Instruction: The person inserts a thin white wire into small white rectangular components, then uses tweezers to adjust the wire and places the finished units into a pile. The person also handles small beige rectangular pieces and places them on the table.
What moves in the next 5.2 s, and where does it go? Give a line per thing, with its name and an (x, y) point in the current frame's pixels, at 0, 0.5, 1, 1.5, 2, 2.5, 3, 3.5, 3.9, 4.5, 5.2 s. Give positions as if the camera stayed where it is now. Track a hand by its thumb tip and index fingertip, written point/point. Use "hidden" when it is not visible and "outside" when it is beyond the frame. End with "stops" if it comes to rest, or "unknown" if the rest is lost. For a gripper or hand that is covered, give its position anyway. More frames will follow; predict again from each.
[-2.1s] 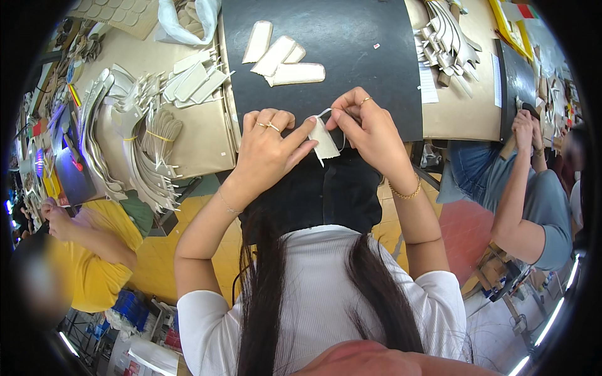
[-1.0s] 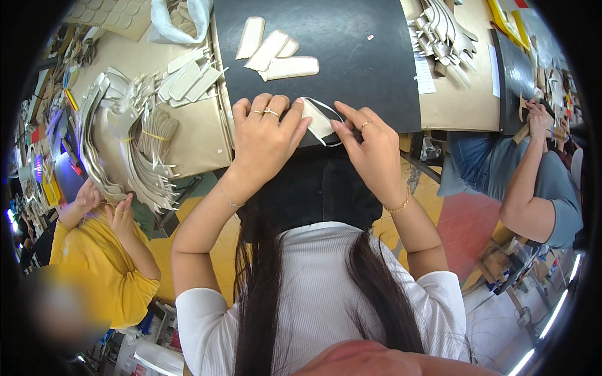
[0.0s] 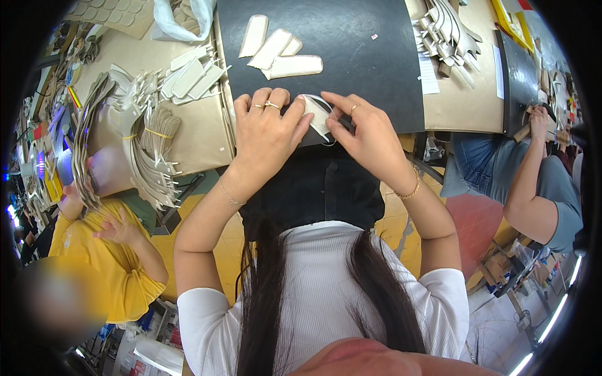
small cream rectangular piece: (317, 117) (318, 117) (314, 115) (306, 108) (308, 108) (302, 114) (296, 137) (232, 91) hidden hidden hidden
small cream rectangular piece: (296, 66) (296, 66) (296, 66) (296, 66) (296, 66) (296, 66) (296, 66) (296, 66) (296, 65) (302, 106) (301, 109)
thin white wire strip: (329, 107) (331, 140) (330, 143) (329, 146) (325, 147) (337, 136) (316, 152) (299, 154) (336, 127) (390, 133) (332, 138)
small dark tweezer snips: hidden hidden hidden hidden hidden (364, 112) (339, 137) (380, 109) (419, 140) (431, 143) (366, 128)
left hand: (306, 117)/(300, 102) (306, 117)/(302, 101) (307, 117)/(303, 101) (293, 113)/(296, 91) (294, 112)/(297, 90) (291, 121)/(286, 111) (283, 140)/(279, 134) (219, 96)/(214, 89) (286, 77)/(278, 54) (298, 111)/(281, 87) (309, 139)/(303, 133)
right hand: (329, 123)/(323, 92) (324, 110)/(320, 97) (330, 123)/(322, 103) (344, 130)/(328, 110) (349, 138)/(336, 116) (350, 130)/(357, 102) (332, 141)/(335, 117) (358, 107)/(366, 88) (407, 87)/(416, 76) (419, 95)/(428, 66) (330, 144)/(336, 109)

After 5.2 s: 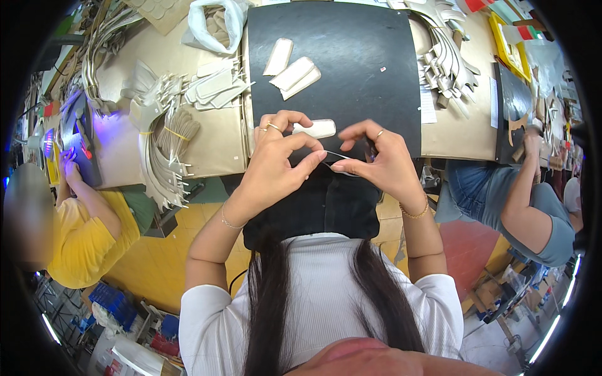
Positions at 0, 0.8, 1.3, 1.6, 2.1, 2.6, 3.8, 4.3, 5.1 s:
small cream rectangular piece: (314, 129) (312, 132) (315, 132) (317, 131) (316, 130) (327, 129) (333, 139) stops
thin white wire strip: (339, 157) (352, 156) (353, 156) (363, 155) (362, 157) (347, 130) (344, 118) (343, 130) (337, 173)
small dark tweezer snips: (370, 150) (332, 117) (331, 115) (353, 115) (349, 115) (360, 146) (357, 131) (358, 140) (354, 167)
left hand: (318, 157)/(313, 151) (313, 169)/(309, 144) (312, 169)/(308, 144) (314, 166)/(308, 142) (313, 157)/(316, 132) (312, 144)/(331, 121) (322, 140)/(326, 122) (321, 140)/(326, 122) (316, 138)/(323, 119)
right hand: (336, 162)/(344, 131) (316, 120)/(326, 122) (317, 122)/(330, 119) (333, 120)/(351, 119) (331, 119)/(352, 118) (354, 143)/(348, 126) (342, 127)/(346, 112) (345, 136)/(348, 127) (349, 163)/(342, 139)

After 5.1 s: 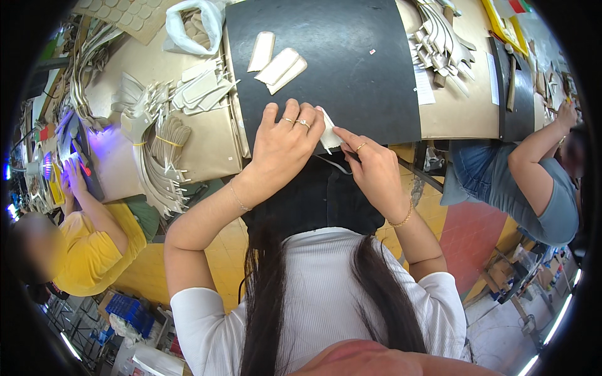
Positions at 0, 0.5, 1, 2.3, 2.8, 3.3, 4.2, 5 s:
small cream rectangular piece: (326, 130) (323, 129) (314, 121) (296, 149) (241, 100) hidden hidden hidden
small cream rectangular piece: (277, 66) (277, 66) (277, 66) (277, 66) (277, 66) (277, 66) (284, 63) (314, 121)
thin white wire strip: (335, 164) (334, 163) (336, 176) (327, 139) (354, 143) (354, 106) (368, 96) (384, 96)
small dark tweezer snips: (352, 156) (346, 156) (355, 154) (341, 150) (369, 115) (361, 58) hidden (411, 108)
left hand: (310, 130)/(316, 110) (313, 130)/(316, 109) (308, 134)/(312, 113) (304, 147)/(300, 140) (239, 100)/(232, 90) (353, 121)/(353, 114) (294, 77)/(283, 60) (315, 125)/(311, 114)
right hand: (346, 153)/(337, 129) (347, 153)/(332, 129) (347, 153)/(334, 133) (334, 152)/(338, 132) (356, 118)/(361, 101) (349, 62)/(350, 46) (361, 86)/(358, 83) (380, 101)/(377, 92)

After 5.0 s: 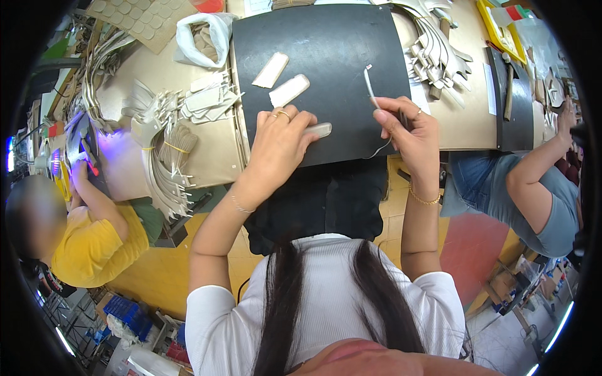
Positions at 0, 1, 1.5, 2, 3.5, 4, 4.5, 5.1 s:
small cream rectangular piece: (313, 133) (307, 139) (307, 139) (315, 139) (321, 144) (317, 148) (327, 144) (327, 143)
thin white wire strip: (379, 109) (301, 129) (302, 129) (321, 131) (332, 129) (332, 129) (333, 129) hidden
left hand: (314, 136)/(311, 126) (311, 166)/(308, 143) (309, 165)/(307, 142) (310, 163)/(306, 142) (315, 149)/(327, 131) (304, 142)/(321, 129) (317, 149)/(322, 127) (318, 148)/(322, 125)
right hand: (374, 114)/(372, 106) (328, 141)/(311, 127) (327, 140)/(310, 127) (355, 147)/(331, 130) (350, 152)/(338, 132) (353, 149)/(336, 126) (340, 137)/(338, 128) (342, 157)/(335, 137)

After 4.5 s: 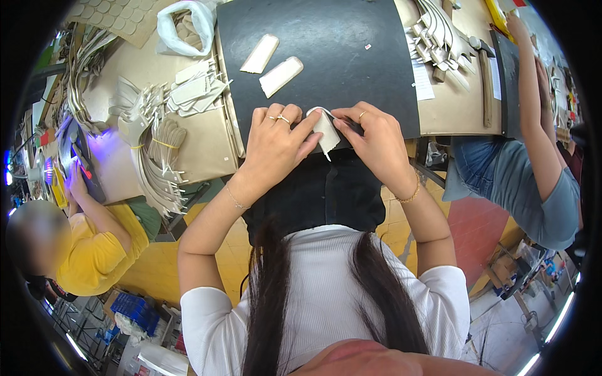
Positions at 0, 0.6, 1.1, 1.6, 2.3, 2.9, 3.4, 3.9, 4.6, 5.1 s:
small cream rectangular piece: (325, 131) (324, 130) (323, 130) (315, 124) (306, 128) (290, 127) (293, 134) hidden hidden hidden
small cream rectangular piece: (281, 76) (281, 76) (281, 76) (281, 76) (281, 76) (281, 76) (281, 76) (281, 76) (296, 93) (312, 126)
thin white wire strip: (330, 114) hidden hidden hidden (341, 125) (355, 67) (364, 69) (357, 93) (354, 82) (361, 90)
small dark tweezer snips: hidden hidden hidden hidden hidden hidden (323, 125) (366, 90) (386, 85) (388, 99)
left hand: (313, 135)/(318, 113) (315, 134)/(318, 110) (313, 134)/(322, 113) (302, 131)/(314, 112) (303, 132)/(302, 113) (296, 126)/(287, 115) (301, 136)/(290, 124) (178, 79)/(169, 76) (292, 112)/(294, 95) (316, 120)/(314, 109)
right hand: (338, 122)/(336, 113) (341, 144)/(333, 123) (343, 145)/(333, 121) (352, 150)/(335, 128) (362, 129)/(349, 113) (351, 121)/(348, 104) (333, 120)/(327, 110) (350, 99)/(357, 86) (351, 86)/(354, 81) (359, 91)/(362, 91)

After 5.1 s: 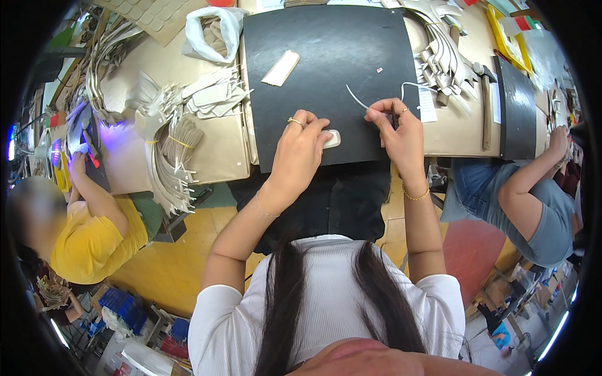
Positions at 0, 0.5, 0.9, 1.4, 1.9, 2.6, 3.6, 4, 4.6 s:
thin white wire strip: (371, 110) (370, 124) (380, 122) (356, 115) (368, 105) (384, 92) (370, 115) (353, 111) (349, 110)
small dark tweezer snips: (394, 119) (389, 121) (384, 122) (378, 123) hidden hidden (370, 136) hidden hidden
left hand: (326, 135)/(326, 124) (326, 129)/(326, 124) (326, 120)/(321, 115) (213, 135)/(212, 128) (396, 349)/(410, 366) (305, 208)/(321, 235) (322, 180)/(324, 151) (317, 178)/(321, 155) (318, 180)/(323, 157)
right hand: (369, 111)/(371, 111) (357, 128)/(359, 131) (347, 137)/(352, 136) (357, 119)/(362, 118) (368, 116)/(374, 120) (365, 121)/(368, 122) (349, 135)/(351, 127) (337, 145)/(329, 137) (335, 147)/(324, 138)

